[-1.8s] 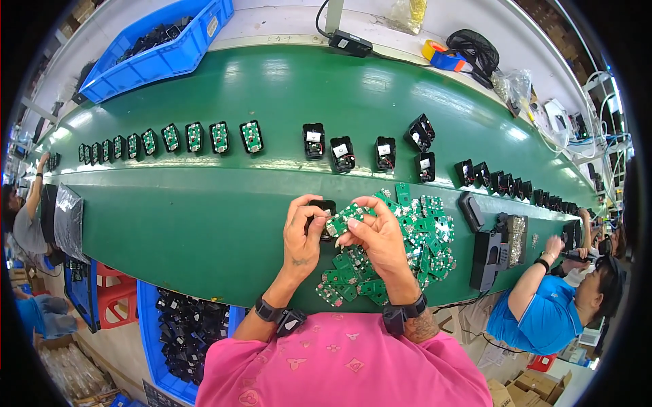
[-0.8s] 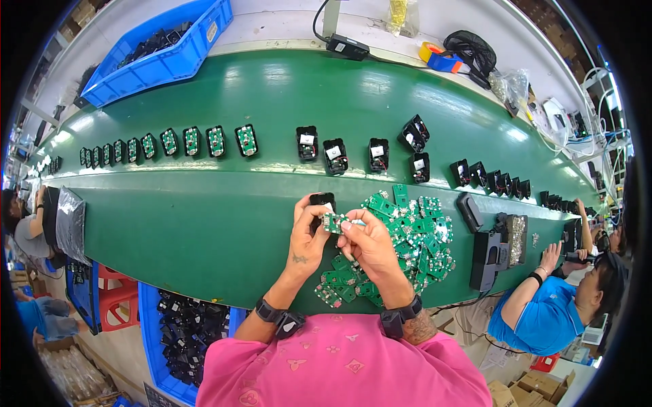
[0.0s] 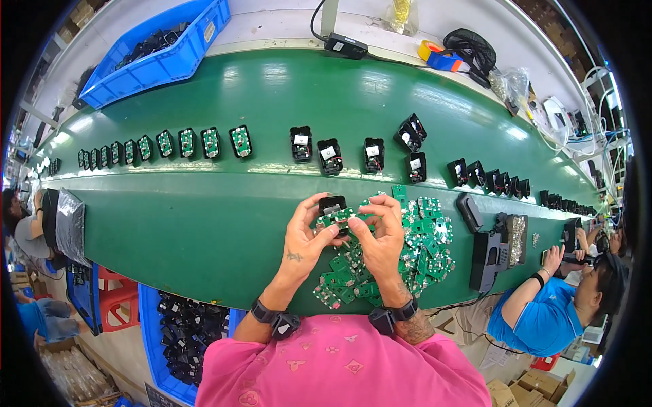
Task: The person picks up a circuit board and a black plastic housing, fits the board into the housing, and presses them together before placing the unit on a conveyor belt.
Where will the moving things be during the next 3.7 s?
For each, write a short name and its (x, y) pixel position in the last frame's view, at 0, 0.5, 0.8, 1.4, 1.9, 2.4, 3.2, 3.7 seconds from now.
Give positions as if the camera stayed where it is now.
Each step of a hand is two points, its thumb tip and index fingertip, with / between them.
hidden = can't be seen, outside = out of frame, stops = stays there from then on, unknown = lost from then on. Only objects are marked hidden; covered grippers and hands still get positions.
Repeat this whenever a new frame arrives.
green circuit board: (336, 219) (344, 225) (345, 221) (344, 221) (345, 222) (348, 225) (356, 223) (356, 222)
black plastic housing: (332, 209) (345, 211) (348, 212) (343, 212) (342, 213) (345, 216) (347, 219) (353, 212)
left hand: (337, 227)/(327, 195) (344, 228)/(335, 198) (346, 229)/(339, 200) (344, 231)/(334, 199) (341, 232)/(337, 201) (343, 236)/(343, 202) (344, 236)/(352, 208) (351, 237)/(349, 201)
right hand: (351, 221)/(357, 212) (339, 230)/(343, 215) (343, 228)/(341, 218) (352, 229)/(353, 226) (355, 235)/(356, 233) (357, 235)/(360, 235) (360, 236)/(360, 234) (365, 226)/(367, 227)

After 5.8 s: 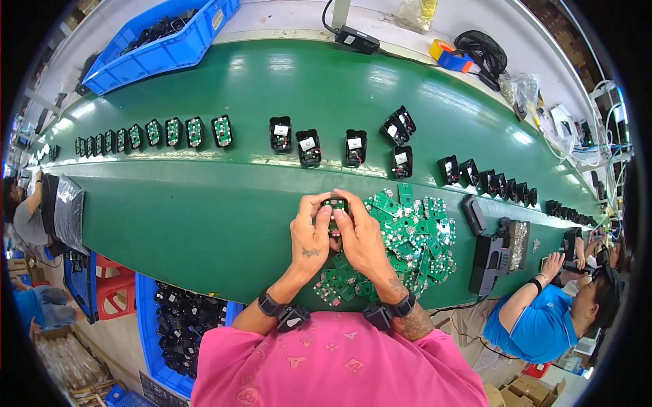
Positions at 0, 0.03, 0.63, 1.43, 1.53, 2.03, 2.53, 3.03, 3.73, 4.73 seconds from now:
green circuit board: (334, 216) (334, 216) (253, 155) (256, 134) stops
black plastic housing: (334, 218) (334, 218) (255, 156) (257, 135) stops
black plastic housing: (280, 133) (280, 133) (280, 133) (283, 129) (270, 140) (319, 205) (342, 215) (358, 214) (354, 203) (365, 213)
green circuit board: hidden hidden hidden (338, 257) (334, 259) (370, 232) (348, 231) (354, 226) (355, 219) (362, 225)
left hand: (326, 206)/(325, 196) (326, 207)/(325, 197) (247, 148)/(248, 140) (283, 144)/(276, 113) (278, 151)/(270, 126) (322, 219)/(327, 216) (342, 239)/(348, 229) (352, 238)/(348, 199) (349, 228)/(342, 195) (353, 233)/(359, 208)
right hand: (340, 212)/(338, 195) (339, 212)/(337, 195) (342, 257)/(332, 223) (342, 267)/(346, 254) (341, 268)/(343, 256) (366, 238)/(361, 229) (361, 228)/(358, 222) (361, 236)/(361, 222) (365, 228)/(367, 228) (367, 236)/(370, 236)

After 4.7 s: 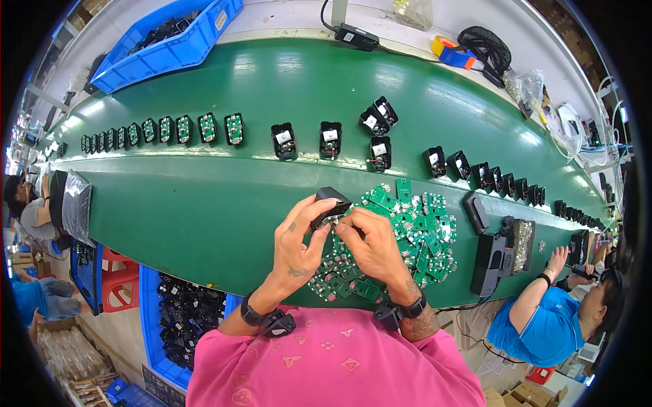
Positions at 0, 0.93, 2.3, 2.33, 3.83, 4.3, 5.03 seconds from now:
black plastic housing: (331, 206) (337, 206) (345, 212) (346, 212) (334, 203) (285, 167) (259, 129)
green circuit board: (334, 219) (348, 212) (345, 210) (346, 210) (334, 201) (285, 166) (258, 128)
left hand: (325, 227)/(328, 201) (340, 232)/(337, 195) (341, 207)/(343, 193) (341, 206)/(343, 193) (322, 194)/(324, 189) (273, 158)/(273, 151) (244, 124)/(243, 105)
right hand: (340, 230)/(344, 230) (358, 210)/(356, 209) (352, 211)/(355, 195) (352, 212)/(353, 192) (338, 225)/(345, 170) (342, 217)/(346, 173) (358, 254)/(359, 248)

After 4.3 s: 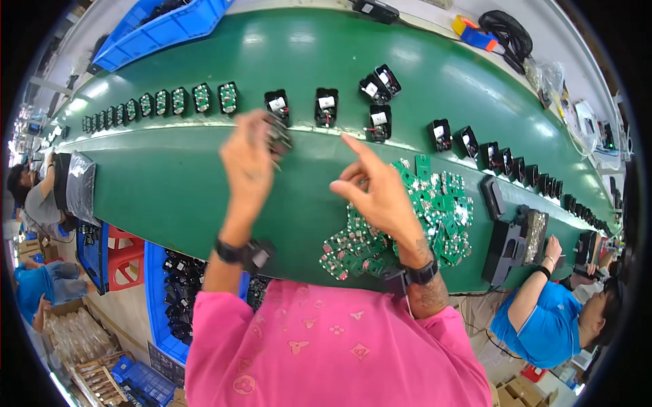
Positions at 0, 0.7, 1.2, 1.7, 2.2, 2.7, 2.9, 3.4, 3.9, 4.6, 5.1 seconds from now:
black plastic housing: (275, 136) (249, 97) stops
green circuit board: (275, 135) (249, 96) stops
black plastic housing: (277, 106) (277, 106) (277, 106) (284, 120) (335, 194) (343, 187) (351, 187) (367, 183) (372, 191) (364, 181) (368, 186)
green circuit board: hidden (340, 227) (351, 215) (357, 210) (346, 210) (371, 197) (360, 201) (366, 197) (370, 210) (374, 199) (381, 194)
left hand: (263, 127)/(263, 120) (237, 94)/(235, 74) (228, 121)/(228, 78) (295, 145)/(290, 98) (345, 222)/(348, 179) (352, 205)/(356, 198) (355, 207)/(360, 198) (366, 210)/(355, 165) (369, 226)/(359, 166) (362, 204)/(369, 194) (367, 204)/(374, 194)
right hand: (336, 191)/(342, 143) (354, 232)/(355, 225) (362, 220)/(366, 214) (364, 217)/(368, 210) (348, 221)/(348, 212) (385, 197)/(382, 184) (371, 199)/(372, 190) (372, 202)/(376, 190) (372, 216)/(367, 203) (380, 206)/(377, 191) (389, 196)/(385, 184)

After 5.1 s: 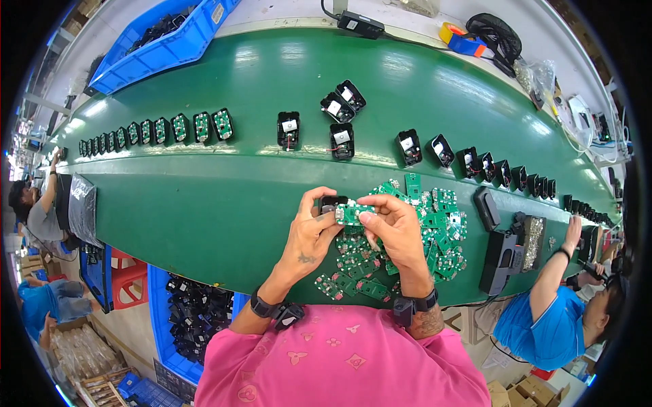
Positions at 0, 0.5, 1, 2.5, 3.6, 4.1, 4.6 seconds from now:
black plastic housing: (333, 207) (337, 205) (347, 207) (352, 203) (352, 210) (362, 211) (357, 220)
green circuit board: (354, 214) (352, 220) (352, 219) (357, 220) (368, 218) (363, 222) (358, 219)
left hand: (341, 224)/(347, 214) (345, 231)/(333, 185) (349, 227)/(345, 189) (348, 227)/(359, 199) (347, 226)/(355, 189) (341, 220)/(355, 189) (349, 212)/(350, 194)
right hand: (361, 216)/(357, 203) (357, 220)/(361, 208) (349, 226)/(350, 214) (362, 231)/(366, 230) (370, 214)/(371, 227) (365, 218)/(370, 229) (366, 214)/(370, 209)

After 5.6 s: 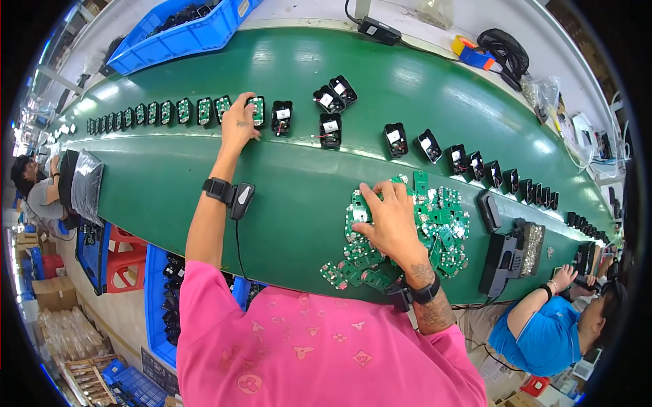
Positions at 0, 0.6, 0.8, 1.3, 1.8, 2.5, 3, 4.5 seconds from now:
black plastic housing: (281, 118) (298, 133) (334, 197) (350, 199) (358, 201) (365, 201) (372, 199) (396, 197)
green circuit board: hidden (367, 204) (343, 234) (348, 229) (362, 221) (364, 216) (366, 212) (381, 211)
left hand: (253, 106)/(254, 95) (305, 155)/(302, 121) (330, 217)/(342, 195) (352, 227)/(360, 218) (355, 233)/(364, 221) (364, 224)/(356, 183) (370, 221)/(363, 182) (374, 218)/(382, 185)
right hand: (361, 223)/(365, 190) (384, 206)/(381, 201) (362, 229)/(357, 223) (367, 223)/(362, 220) (380, 212)/(374, 213) (377, 217)/(377, 207) (378, 218)/(380, 214) (386, 222)/(390, 221)

